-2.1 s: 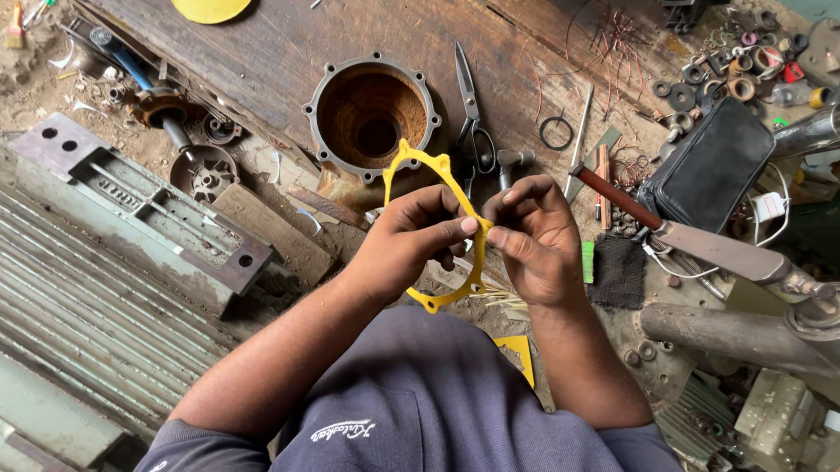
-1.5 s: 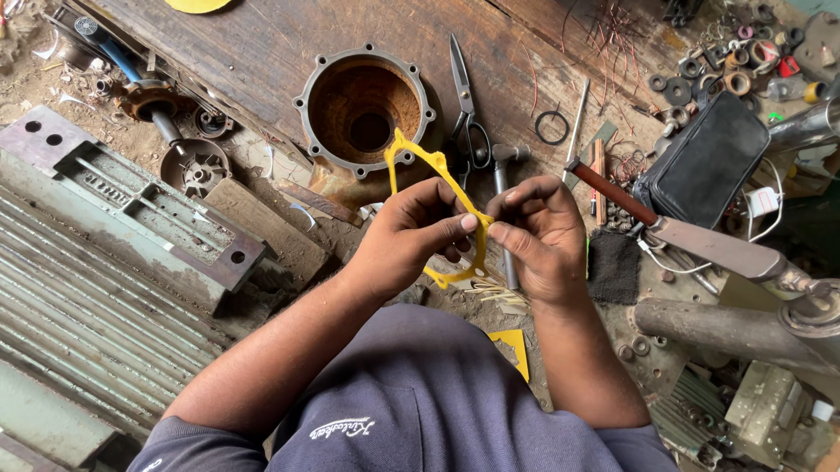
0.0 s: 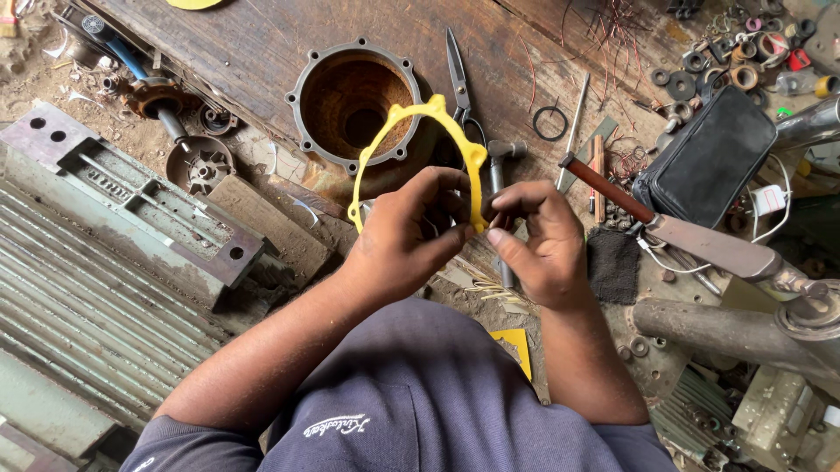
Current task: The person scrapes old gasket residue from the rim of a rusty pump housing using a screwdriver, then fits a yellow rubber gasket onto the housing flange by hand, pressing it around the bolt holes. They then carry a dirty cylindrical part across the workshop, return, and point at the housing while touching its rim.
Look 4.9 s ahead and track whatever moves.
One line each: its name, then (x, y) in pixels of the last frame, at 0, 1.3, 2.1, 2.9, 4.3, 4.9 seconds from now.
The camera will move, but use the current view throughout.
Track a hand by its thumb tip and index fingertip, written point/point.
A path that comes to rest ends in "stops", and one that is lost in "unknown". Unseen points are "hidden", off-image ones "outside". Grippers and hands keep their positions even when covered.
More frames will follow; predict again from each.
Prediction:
yellow ring gasket: (419, 176) (417, 198) (421, 206) (404, 215) (375, 194) (338, 174)
left hand: (468, 233)/(464, 183) (468, 215)/(462, 218) (464, 220)/(468, 217) (470, 223)/(469, 217) (445, 227)/(430, 217) (387, 225)/(377, 212)
right hand: (496, 234)/(504, 203) (495, 224)/(510, 182) (486, 221)/(495, 207) (486, 215)/(492, 208) (472, 217)/(466, 213) (412, 232)/(419, 222)

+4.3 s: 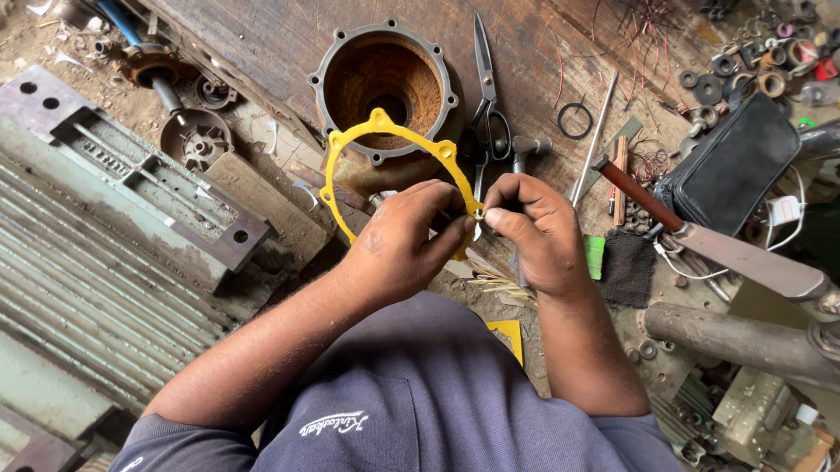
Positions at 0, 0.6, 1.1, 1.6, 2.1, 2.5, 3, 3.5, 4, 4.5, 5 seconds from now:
yellow ring gasket: (399, 187) (364, 166) (293, 166) (275, 142) (283, 129) (307, 140) (299, 125) (315, 150) (297, 150) (290, 173) (283, 152)
left hand: (471, 226)/(455, 214) (413, 221)/(403, 207) (360, 223)/(357, 200) (334, 210)/(333, 195) (327, 208)/(334, 191) (336, 232)/(342, 208) (350, 172)/(348, 167) (350, 183)/(354, 184) (354, 176)/(363, 181) (357, 181)/(365, 191) (341, 175)/(352, 174)
right hand: (497, 216)/(490, 211) (439, 231)/(449, 221) (398, 224)/(400, 214) (369, 214)/(377, 211) (427, 224)/(436, 222) (396, 193)/(401, 179) (391, 182)/(381, 174) (391, 189)/(382, 185) (364, 189)/(364, 169) (363, 182)/(356, 167) (356, 193)/(370, 193)

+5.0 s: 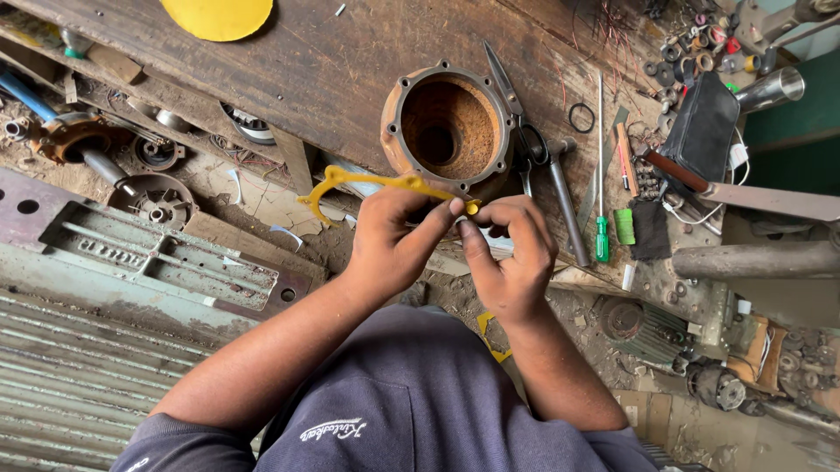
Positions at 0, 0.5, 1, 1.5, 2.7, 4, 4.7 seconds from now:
yellow ring gasket: (387, 199) (384, 218) (365, 203) (368, 203) (389, 168) (565, 194) (540, 163)
left hand: (454, 208)/(456, 204) (459, 218)/(458, 217) (444, 204)/(437, 210) (453, 254)/(442, 236) (440, 167)/(434, 169) (528, 203)/(518, 189) (506, 197)/(501, 194)
right hand: (467, 221)/(482, 218) (475, 227)/(478, 226) (495, 221)/(501, 220) (462, 216)/(460, 211) (459, 183)/(458, 170) (554, 196)/(571, 185) (553, 212)/(554, 204)

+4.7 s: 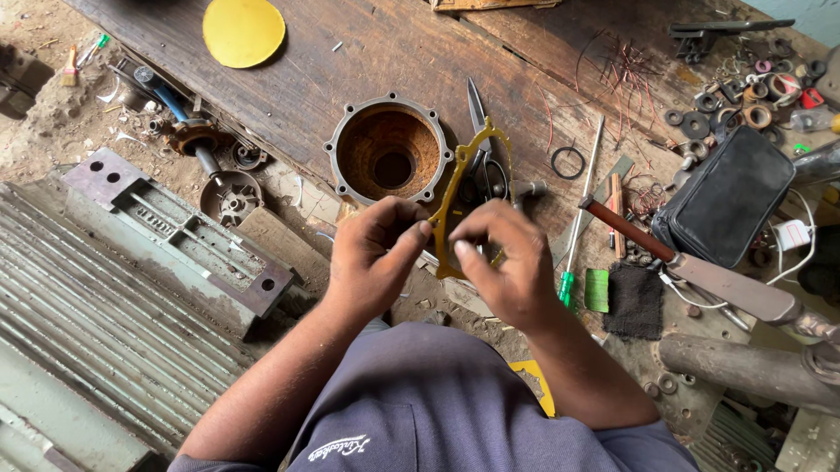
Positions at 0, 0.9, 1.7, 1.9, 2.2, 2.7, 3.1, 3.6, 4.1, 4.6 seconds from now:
yellow ring gasket: (466, 199) (426, 197) (398, 161) (421, 174) (408, 162) (387, 156) (349, 150) (336, 151) (303, 141) (280, 149)
left hand: (422, 227)/(422, 224) (380, 226)/(388, 222) (413, 242)/(415, 230) (419, 246)/(420, 234) (444, 288)/(456, 285) (420, 220)/(432, 187) (381, 214)/(399, 169) (349, 209)/(369, 167) (324, 202)/(336, 157) (328, 215)/(326, 162)
right hand: (461, 250)/(460, 242) (432, 273)/(426, 248) (444, 254)/(446, 235) (448, 251)/(444, 237) (454, 239)/(454, 229) (443, 213)/(442, 207) (420, 207)/(411, 193) (402, 206)/(392, 191) (374, 209)/(380, 186) (357, 208)/(364, 204)

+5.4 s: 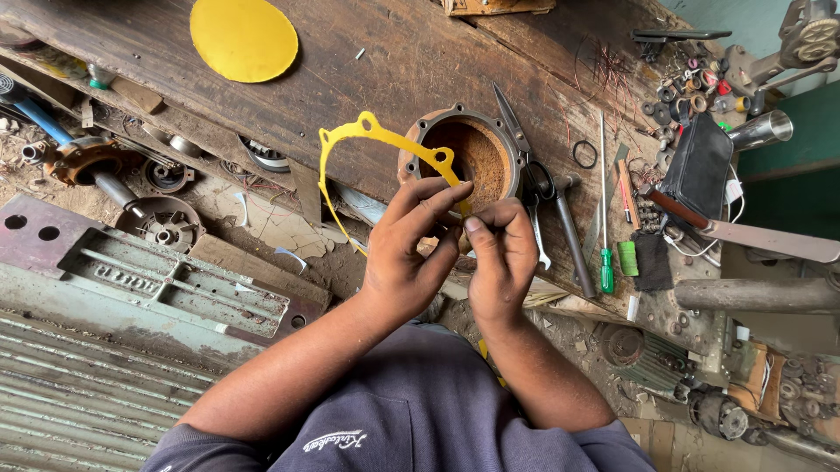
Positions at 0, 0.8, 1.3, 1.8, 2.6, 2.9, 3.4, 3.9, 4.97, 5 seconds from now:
yellow ring gasket: (391, 186) (380, 166) (419, 177) (442, 193) (483, 217) (459, 220) (484, 230) (474, 245) (463, 235) (464, 236)
left hand: (456, 233)/(464, 183) (418, 239)/(450, 190) (393, 235)/(405, 194) (383, 176)/(391, 161) (435, 212)/(435, 205) (444, 215)/(442, 207) (454, 228)/(450, 210) (462, 233)/(454, 220) (459, 242)/(453, 227) (458, 243)/(452, 229)
right hand: (476, 223)/(478, 228) (490, 218)/(493, 202) (497, 196)/(495, 182) (519, 210)/(513, 191) (489, 220)/(492, 194) (463, 209)/(468, 193) (472, 220)/(483, 210) (483, 228)/(490, 221) (476, 240)/(483, 232) (475, 243)/(483, 233)

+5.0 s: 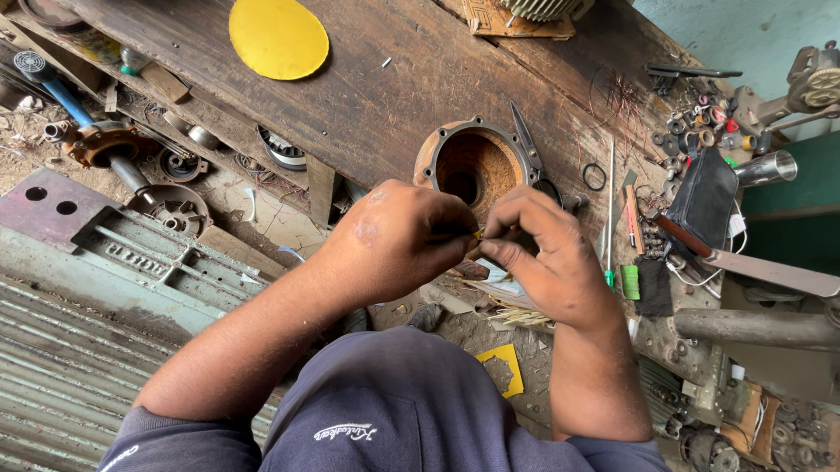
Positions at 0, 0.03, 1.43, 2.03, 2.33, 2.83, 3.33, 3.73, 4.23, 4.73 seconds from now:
yellow ring gasket: (475, 240) (475, 242) (438, 238) (506, 289) (501, 304) (478, 296) (495, 275) (469, 236) (445, 178) (463, 202)
left hand: (471, 245)/(466, 231) (470, 247)/(465, 234) (505, 251)/(501, 231) (560, 302)/(579, 275) (547, 304)/(562, 278) (525, 321)/(523, 285) (439, 296)/(422, 274) (421, 257)/(412, 248) (404, 181)/(382, 164) (411, 192)/(399, 182)
right hand: (486, 246)/(494, 239) (485, 249)/(494, 240) (513, 247)/(515, 245) (567, 278)/(561, 276) (562, 279)/(566, 279) (508, 293)/(510, 282) (556, 275)/(552, 265) (526, 231)/(521, 219) (489, 178)/(495, 161) (513, 201)/(515, 185)

